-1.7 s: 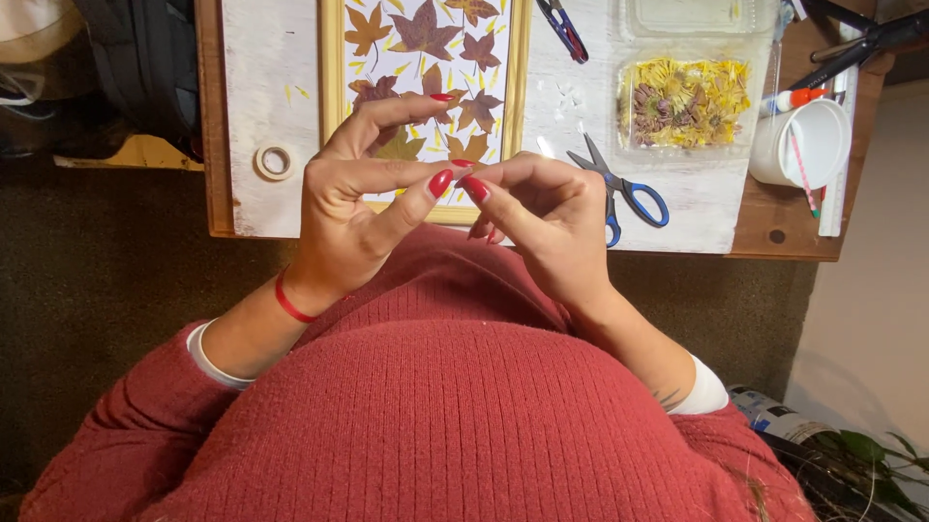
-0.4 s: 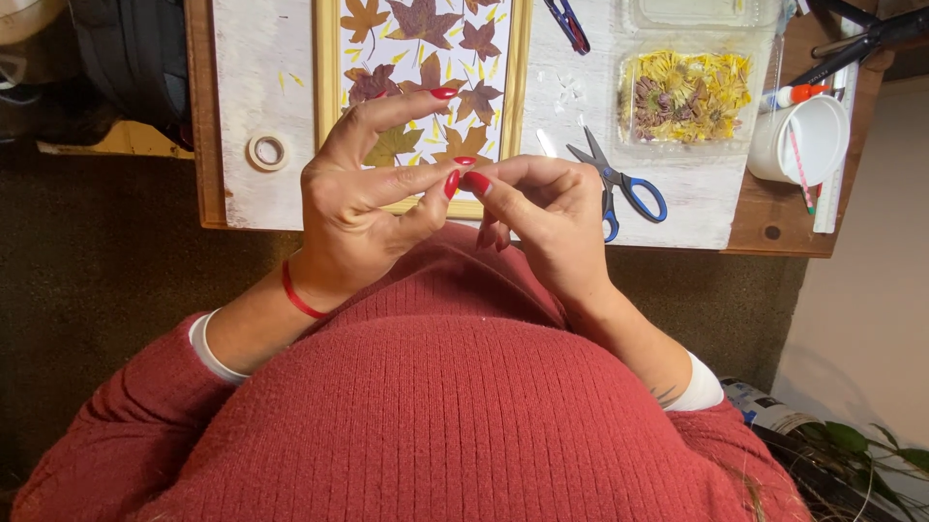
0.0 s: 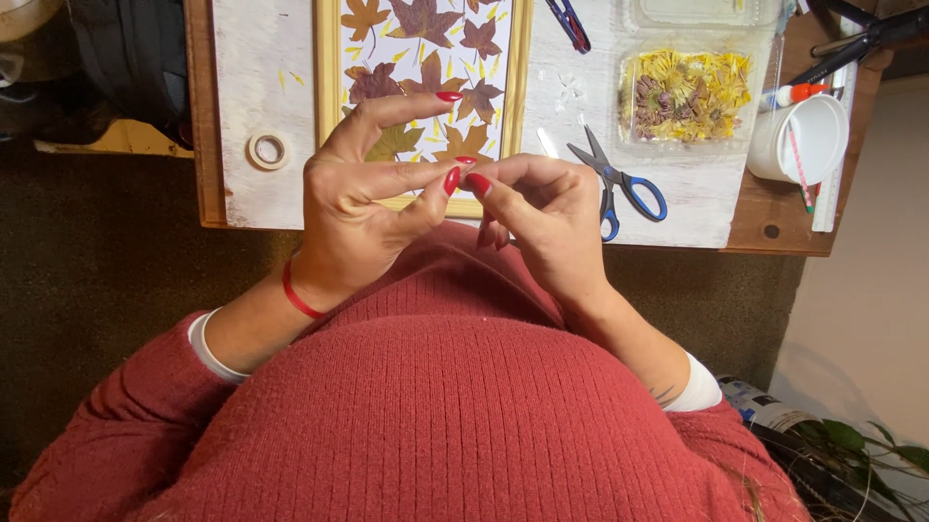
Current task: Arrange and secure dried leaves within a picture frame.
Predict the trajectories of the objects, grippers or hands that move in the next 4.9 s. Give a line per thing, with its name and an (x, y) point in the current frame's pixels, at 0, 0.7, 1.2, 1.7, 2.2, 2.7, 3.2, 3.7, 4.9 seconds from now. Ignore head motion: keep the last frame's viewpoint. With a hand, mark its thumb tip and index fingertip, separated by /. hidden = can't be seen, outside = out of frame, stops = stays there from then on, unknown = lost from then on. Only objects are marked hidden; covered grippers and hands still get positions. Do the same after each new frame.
curved metal tweezers: (547, 144) (547, 144) (547, 144) (547, 144) (547, 144) (547, 144) (545, 155) (553, 152) (444, 178)
small piece of double-sided tape: (464, 173) (468, 176) (463, 168) (470, 168) (468, 162) (450, 144) (448, 139) (442, 143) hidden
left hand: (449, 185)/(465, 159) (451, 185)/(466, 172) (447, 174)/(464, 160) (452, 184)/(465, 155) (449, 170)/(462, 151) (433, 154)/(443, 143) (432, 158)/(446, 138) (431, 160)/(443, 137) (423, 158)/(426, 140)
right hand: (484, 181)/(470, 185) (484, 182)/(475, 189) (483, 188)/(467, 178) (491, 178)/(475, 183) (481, 175)/(467, 177) (561, 187)/(580, 164) (566, 180)/(570, 169) (573, 182)/(579, 167) (505, 156)/(500, 148)

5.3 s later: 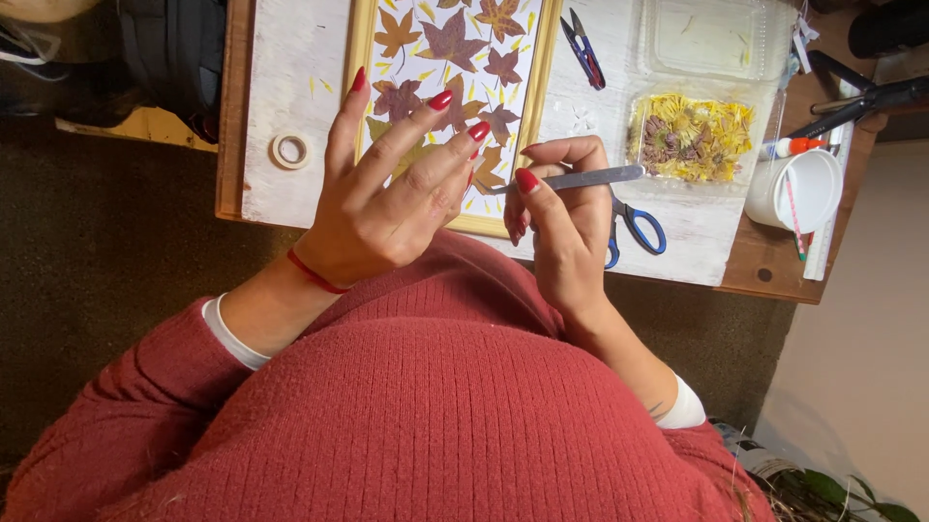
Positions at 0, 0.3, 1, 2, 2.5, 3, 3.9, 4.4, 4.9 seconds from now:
curved metal tweezers: (569, 180) (588, 178) (591, 172) (581, 176) hidden (524, 202) (460, 248) (442, 250) (427, 237)
small piece of double-sided tape: hidden hidden (478, 162) (484, 176) (481, 170) (484, 193) (480, 202) (475, 204) (477, 212)
left hand: (461, 178)/(469, 158) (463, 176)/(473, 161) (464, 180)/(477, 162) (468, 187)/(481, 173) (465, 184)/(479, 167) (457, 202)/(481, 185) (457, 209)/(476, 198) (454, 210)/(473, 201) (457, 217)/(473, 209)
right hand: (529, 175)/(539, 157) (533, 172)/(548, 153) (535, 170)/(551, 156) (535, 179)/(556, 166) (540, 181)/(562, 168) (553, 202)/(598, 179) (503, 228)/(509, 222) (504, 236)/(513, 225) (503, 211)/(520, 219)

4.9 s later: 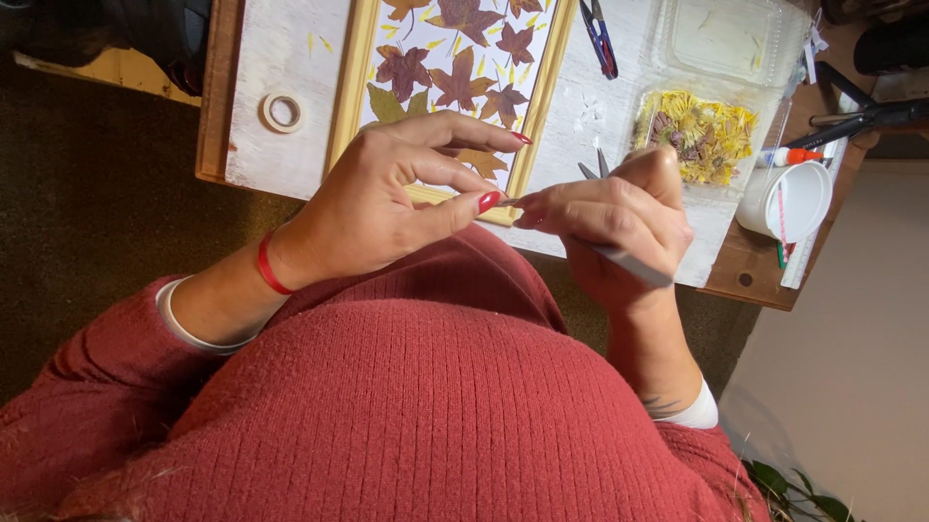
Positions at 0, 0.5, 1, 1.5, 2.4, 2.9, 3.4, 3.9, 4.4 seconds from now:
curved metal tweezers: (602, 248) (618, 250) (604, 241) (607, 231) (570, 154) (563, 155) (571, 154) (635, 98) (645, 59)
small piece of double-sided tape: (504, 199) (504, 189) (504, 197) (503, 185) (517, 174) (510, 175) (519, 171) (427, 33) hidden
left hand: (483, 202)/(500, 195) (481, 195)/(501, 184) (483, 203)/(500, 195) (474, 190)/(502, 182) (496, 191)/(509, 169) (490, 185)/(518, 163) (501, 176)/(526, 156) (404, 70)/(415, 41) (386, 80)/(382, 2)
right hand: (531, 201)/(550, 211) (550, 189)/(566, 214) (526, 201)/(551, 205) (548, 187)/(553, 214) (536, 187)/(521, 181) (528, 191)/(514, 188) (533, 188)/(525, 190) (621, 122)/(627, 120) (610, 86)/(610, 71)

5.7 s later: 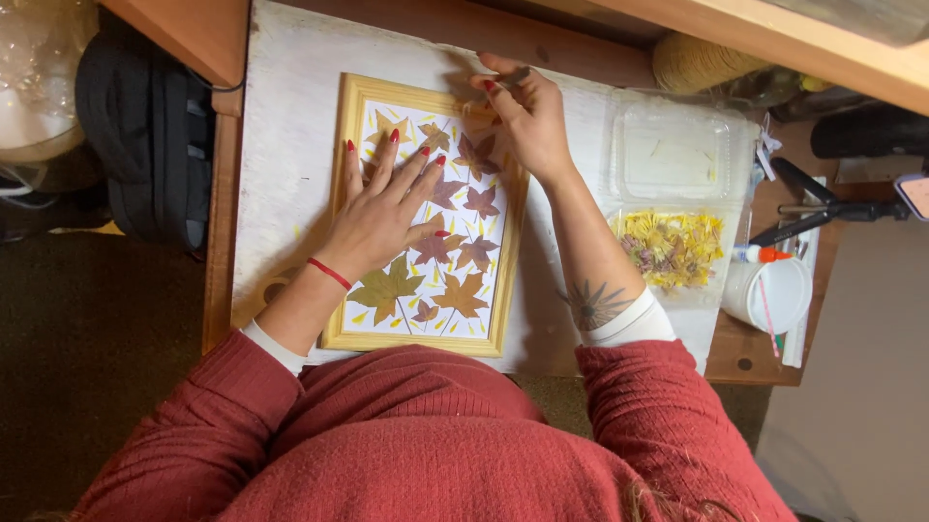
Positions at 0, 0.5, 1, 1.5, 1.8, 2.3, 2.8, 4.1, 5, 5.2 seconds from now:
curved metal tweezers: (504, 83) (478, 98) (476, 96) (501, 99) (580, 87) (593, 86) (598, 90) (506, 163) (495, 161) (512, 128)
small olive-brown dried leaf: (436, 136) (436, 136) (436, 136) (451, 129) (525, 125) (556, 130) stops
small piece of double-sided tape: hidden hidden hidden hidden hidden hidden hidden (447, 211) (444, 216) (463, 160)
left hand: (442, 230)/(440, 165) (441, 227)/(439, 163) (442, 228)/(439, 163) (435, 231)/(432, 162) (413, 236)/(407, 166) (413, 239)/(406, 172) (412, 232)/(411, 184) (346, 213)/(435, 218) (302, 164)/(419, 188) (315, 168)/(382, 164)
right hand: (492, 88)/(484, 59) (478, 97)/(483, 92) (474, 95)/(482, 85) (504, 92)/(506, 85) (581, 82)/(586, 76) (595, 79)/(601, 71) (603, 78)/(606, 71) (486, 179)/(493, 158) (475, 174)/(484, 171) (494, 130)/(500, 128)

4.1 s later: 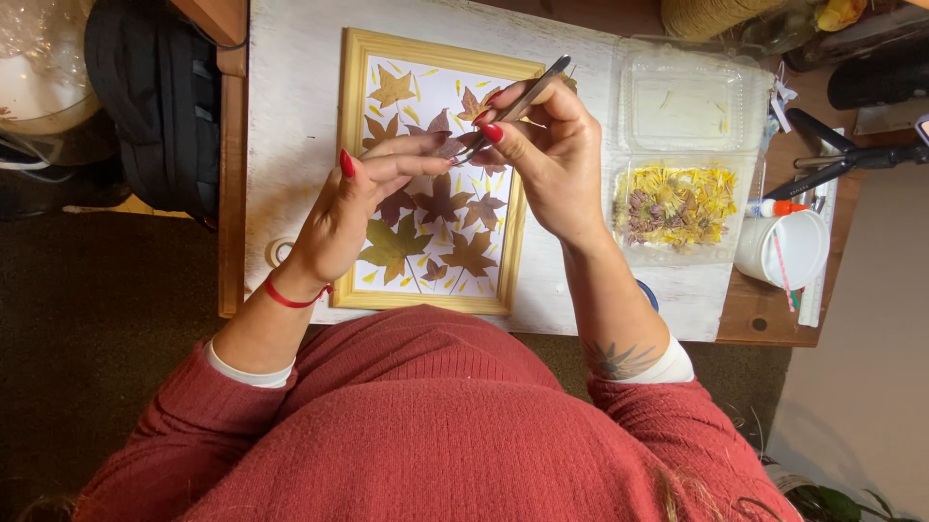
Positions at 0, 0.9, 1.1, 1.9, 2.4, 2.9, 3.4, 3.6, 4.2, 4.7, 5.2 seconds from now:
curved metal tweezers: (514, 107) (503, 108) (521, 77) (487, 78) (487, 82) (487, 82) (484, 83) (500, 74) (506, 73) (623, 46) (603, 48)
small piece of double-sided tape: (453, 160) (451, 170) (471, 114) (442, 96) (444, 96) hidden hidden hidden hidden hidden hidden
left hand: (346, 157)/(441, 170) (302, 115)/(425, 142) (316, 120)/(386, 120) (413, 128)/(402, 73) (429, 139)/(423, 75) (443, 150)/(435, 85) (441, 154)/(431, 97) (440, 154)/(430, 98) (441, 155)/(429, 95) (458, 160)/(455, 100) (459, 156)/(451, 93)
right hand: (493, 125)/(500, 103) (482, 123)/(491, 120) (502, 79)/(508, 77) (470, 76)/(489, 72) (470, 79)/(489, 77) (468, 80)/(490, 80) (467, 83)/(487, 80) (482, 73)/(501, 71) (483, 78)/(503, 70) (617, 52)/(629, 39) (596, 45)/(604, 41)

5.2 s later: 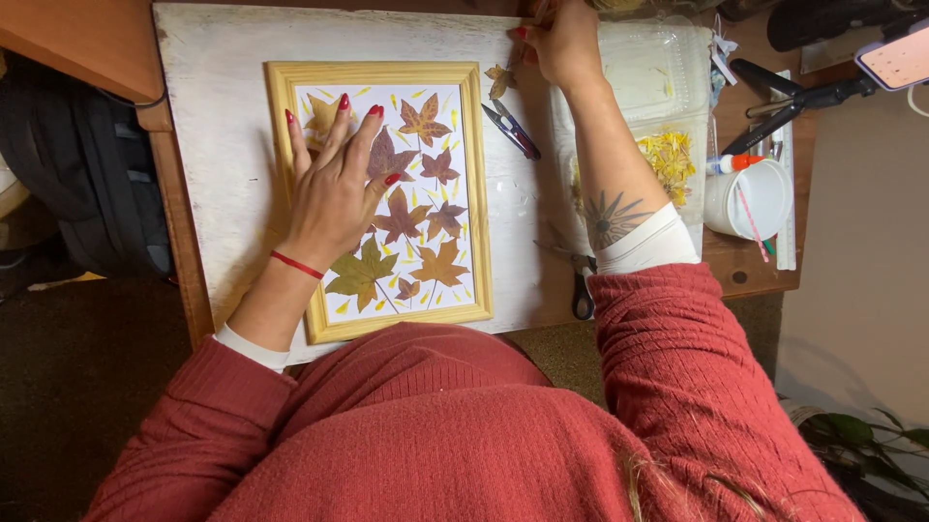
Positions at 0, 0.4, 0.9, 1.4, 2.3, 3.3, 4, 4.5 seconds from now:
curved metal tweezers: (531, 29) (529, 27) (535, 19) (539, 9) (428, 80) (428, 83) (429, 81) (449, 60)
small olive-brown dried leaf: (501, 80) (501, 80) (500, 82) (500, 71) (368, 113) stops
left hand: (398, 173)/(375, 112) (369, 173)/(344, 114) (360, 177)/(333, 121) (345, 179)/(315, 123) (336, 179)/(324, 132) (381, 185)/(372, 131) (389, 191)/(377, 132) (388, 191)/(374, 130)
right hand: (523, 27)/(530, 22) (523, 29)/(532, 19) (525, 22)/(536, 9) (524, 11)/(537, 8) (414, 77)/(428, 77) (413, 78)/(429, 81) (410, 77)/(426, 81) (428, 60)/(442, 61)

